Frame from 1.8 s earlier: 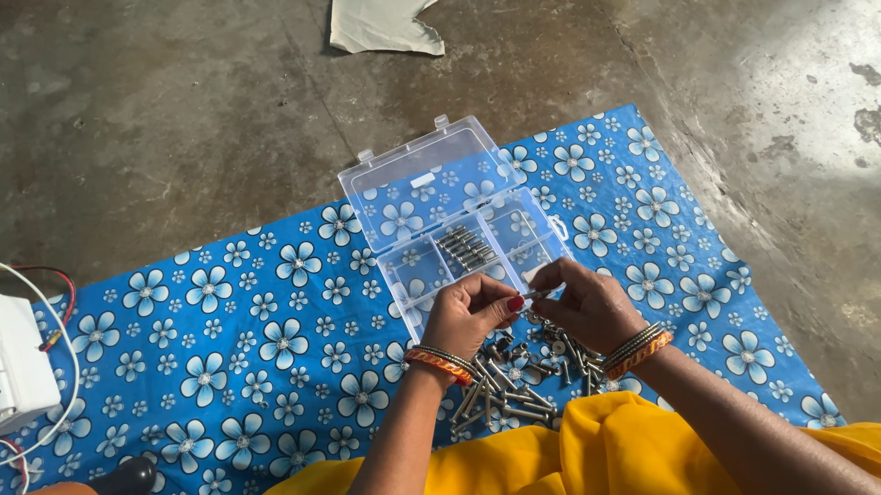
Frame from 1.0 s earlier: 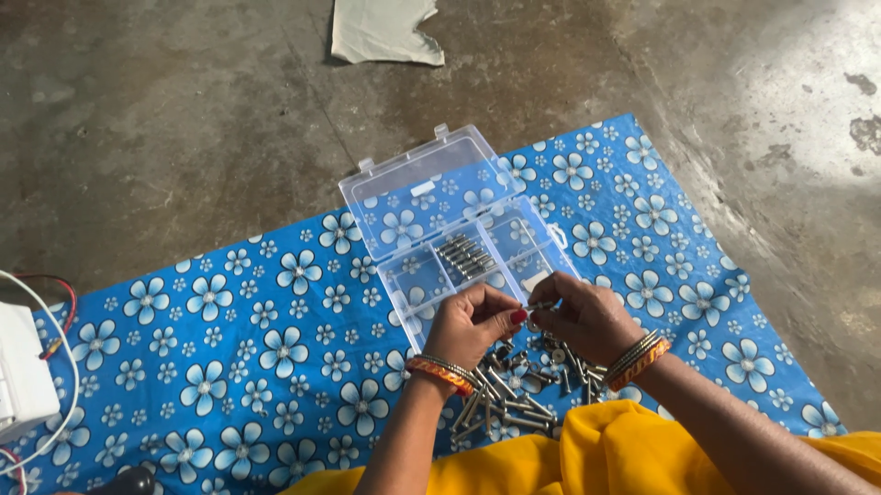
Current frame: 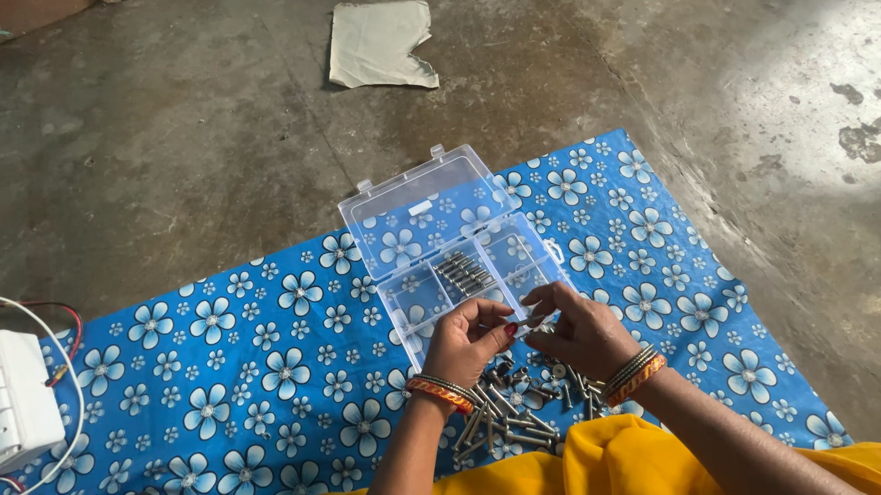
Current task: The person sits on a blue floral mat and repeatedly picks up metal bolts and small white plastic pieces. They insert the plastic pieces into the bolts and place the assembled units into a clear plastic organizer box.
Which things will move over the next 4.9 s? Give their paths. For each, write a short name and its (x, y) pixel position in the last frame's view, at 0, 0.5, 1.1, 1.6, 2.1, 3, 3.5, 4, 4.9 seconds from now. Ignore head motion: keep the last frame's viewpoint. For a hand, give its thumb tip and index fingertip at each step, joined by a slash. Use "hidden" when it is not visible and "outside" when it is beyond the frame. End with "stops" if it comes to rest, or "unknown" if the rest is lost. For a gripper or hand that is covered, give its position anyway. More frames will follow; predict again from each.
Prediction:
right hand: (536, 339)/(533, 305) (533, 336)/(535, 316) (533, 346)/(529, 310) (532, 340)/(530, 317) (528, 338)/(526, 317) (529, 338)/(525, 320) (534, 345)/(527, 312) (529, 349)/(528, 328) (529, 340)/(528, 330)

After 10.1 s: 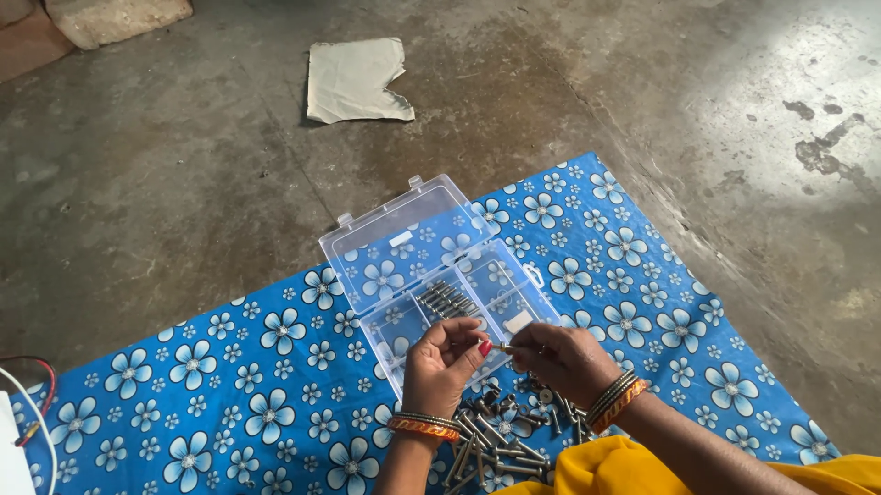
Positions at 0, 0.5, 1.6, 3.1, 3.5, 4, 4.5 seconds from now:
left hand: (487, 347)/(479, 324) (498, 358)/(496, 336) (498, 360)/(496, 328) (498, 358)/(495, 342) (494, 354)/(496, 359) (491, 355)/(491, 356) (494, 359)/(493, 353)

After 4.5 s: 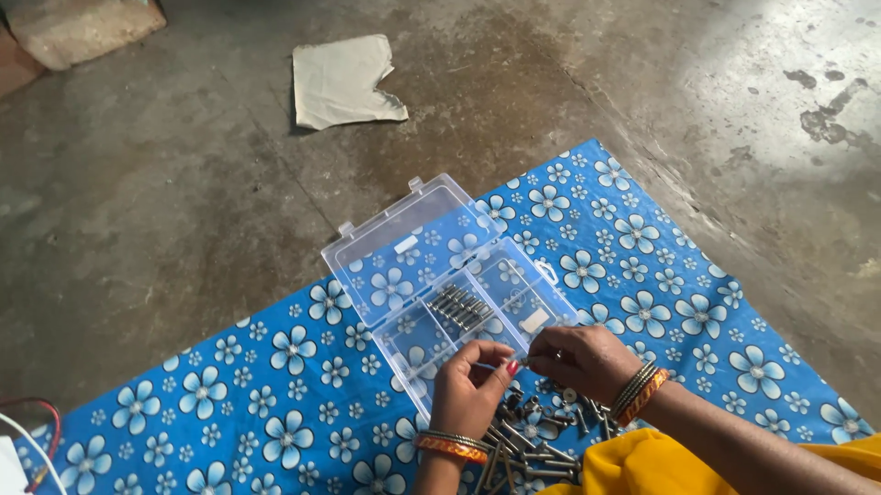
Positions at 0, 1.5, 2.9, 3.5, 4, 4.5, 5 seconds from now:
long silver metal bolt: (520, 362) (526, 363) (533, 364) (470, 338) (461, 330) (489, 350) (502, 358)
left hand: (512, 364)/(511, 357) (518, 368)/(517, 355) (510, 365)/(507, 335) (464, 344)/(456, 320) (450, 335)/(448, 319) (476, 354)/(473, 331) (483, 359)/(482, 344)
right hand: (534, 367)/(534, 356) (532, 370)/(528, 359) (531, 374)/(522, 355) (479, 344)/(480, 336) (472, 338)/(473, 325) (500, 356)/(498, 347) (516, 362)/(515, 352)

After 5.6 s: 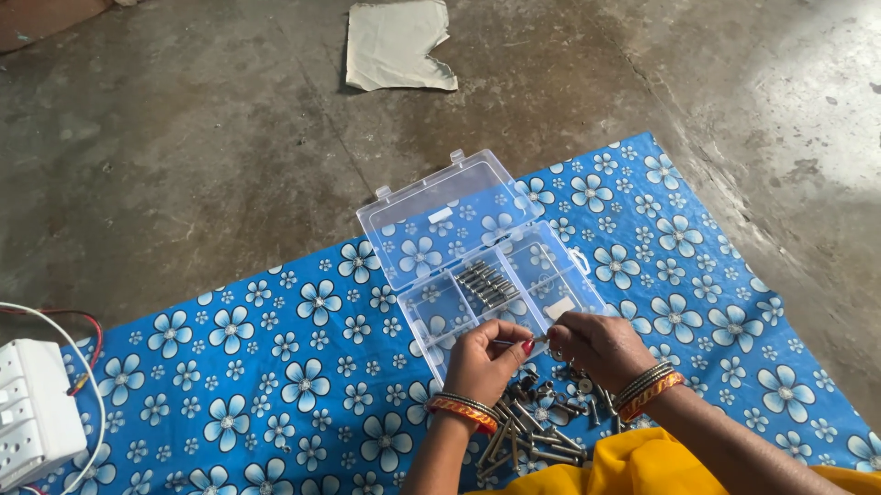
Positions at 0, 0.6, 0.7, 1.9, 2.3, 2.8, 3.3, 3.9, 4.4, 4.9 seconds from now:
long silver metal bolt: (538, 340) (532, 340) (534, 339) (532, 335) (523, 328) (535, 348) (541, 336) (550, 340) stops
left hand: (526, 347)/(528, 341) (519, 331)/(526, 332) (522, 335)/(524, 326) (541, 352)/(538, 355) (534, 344)/(525, 318) (526, 333)/(527, 337) (517, 321)/(527, 352) (527, 332)/(533, 354) (532, 334)/(535, 349) (534, 340)/(534, 344)
right hand: (554, 330)/(554, 340) (549, 338)/(552, 338) (549, 342)/(552, 337) (548, 333)/(545, 329) (536, 363)/(541, 343) (546, 356)/(541, 341) (546, 344)/(545, 333) stops

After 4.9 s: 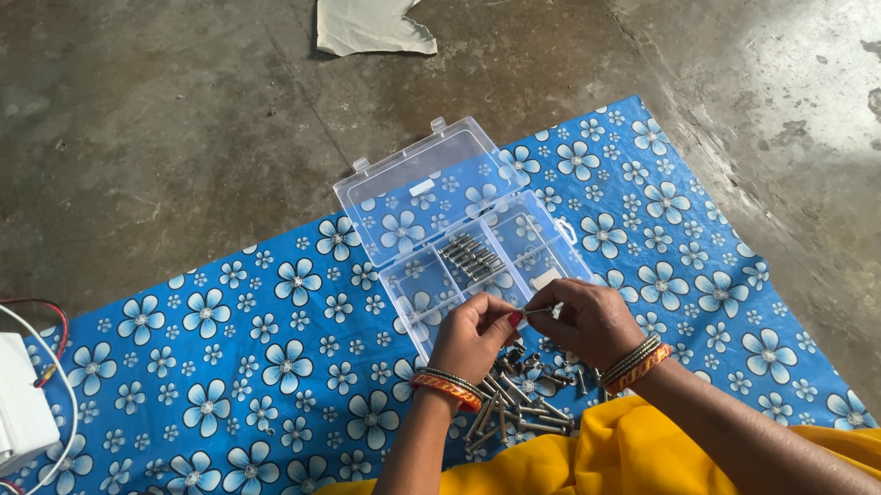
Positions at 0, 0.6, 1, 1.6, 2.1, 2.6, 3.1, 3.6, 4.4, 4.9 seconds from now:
left hand: (519, 313)/(519, 317) (516, 310)/(519, 327) (512, 311)/(511, 313) (517, 313)/(517, 309) (520, 312)/(527, 315) (519, 314)/(526, 334) (520, 320)/(517, 316) (514, 301)/(515, 328) stops

